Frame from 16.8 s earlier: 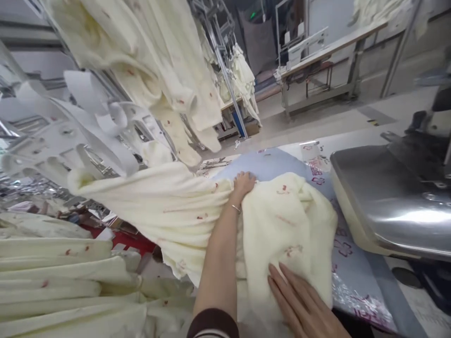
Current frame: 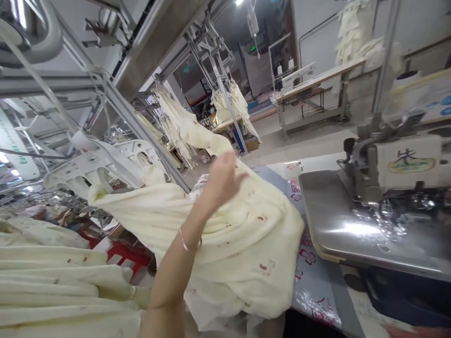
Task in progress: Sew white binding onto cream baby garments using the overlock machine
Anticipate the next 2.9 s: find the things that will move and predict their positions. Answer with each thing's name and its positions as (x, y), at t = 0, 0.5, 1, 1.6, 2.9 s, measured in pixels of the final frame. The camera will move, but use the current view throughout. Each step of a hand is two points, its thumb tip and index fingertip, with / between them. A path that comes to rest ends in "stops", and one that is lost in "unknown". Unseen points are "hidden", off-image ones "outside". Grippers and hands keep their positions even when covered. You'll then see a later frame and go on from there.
cream baby garment: (225, 235) (198, 227) (210, 210) (205, 213) (231, 219)
left hand: (247, 178)/(241, 157) (239, 216)/(237, 223) (218, 160)/(215, 156) (250, 255)/(253, 238) (359, 215)/(356, 217)

